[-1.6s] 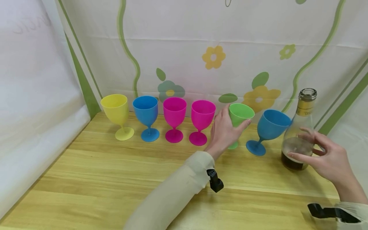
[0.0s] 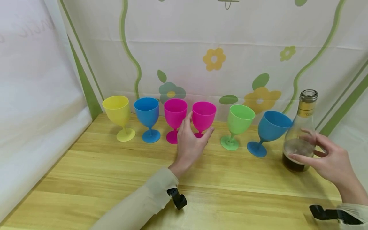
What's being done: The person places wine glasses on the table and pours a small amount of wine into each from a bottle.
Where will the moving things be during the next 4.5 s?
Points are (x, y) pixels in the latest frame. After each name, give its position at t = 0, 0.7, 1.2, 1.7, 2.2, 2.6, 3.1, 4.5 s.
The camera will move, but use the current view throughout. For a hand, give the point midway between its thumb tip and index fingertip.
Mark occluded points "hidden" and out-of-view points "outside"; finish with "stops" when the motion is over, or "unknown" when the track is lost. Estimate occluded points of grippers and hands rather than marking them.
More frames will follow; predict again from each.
clear glass wine bottle: (301, 137) (301, 137) (298, 137) (293, 138) (293, 137) (292, 134) (290, 132) (283, 130)
magenta plastic wine glass: (202, 122) (202, 122) (203, 122) (205, 123) (206, 125) (206, 127) (207, 129) (212, 137)
left hand: (202, 119) (202, 113) (202, 110) (203, 110) (204, 112) (205, 114) (206, 117) (212, 124)
right hand: (300, 143) (299, 143) (296, 143) (294, 144) (297, 144) (299, 141) (297, 137) (295, 135)

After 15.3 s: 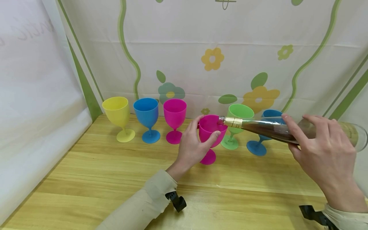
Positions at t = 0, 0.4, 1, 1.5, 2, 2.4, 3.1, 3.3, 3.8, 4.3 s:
clear glass wine bottle: (291, 130) (290, 131) (279, 133) (269, 132) (266, 132) (263, 132) (250, 136) stops
magenta plastic wine glass: (211, 137) (211, 138) (211, 137) (211, 137) (211, 137) (208, 133) (207, 126) stops
left hand: (212, 124) (212, 124) (211, 124) (211, 124) (210, 123) (208, 118) (207, 112) (207, 111) (204, 113) (183, 123)
right hand: (293, 128) (290, 130) (280, 132) (275, 137) (270, 139) (265, 139) (255, 144) stops

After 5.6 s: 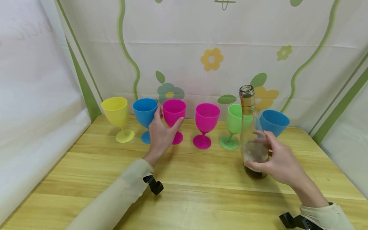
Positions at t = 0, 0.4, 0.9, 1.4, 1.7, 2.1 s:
clear glass wine bottle: (252, 137) (251, 137) (246, 138) (240, 136) (237, 132) (235, 130)
magenta plastic wine glass: (174, 120) (174, 120) (174, 124) (176, 127) stops
left hand: (171, 111) (173, 108) (173, 111) (176, 116) (174, 117) (175, 119)
right hand: (250, 148) (249, 148) (245, 148) (244, 146) (242, 141) (241, 136)

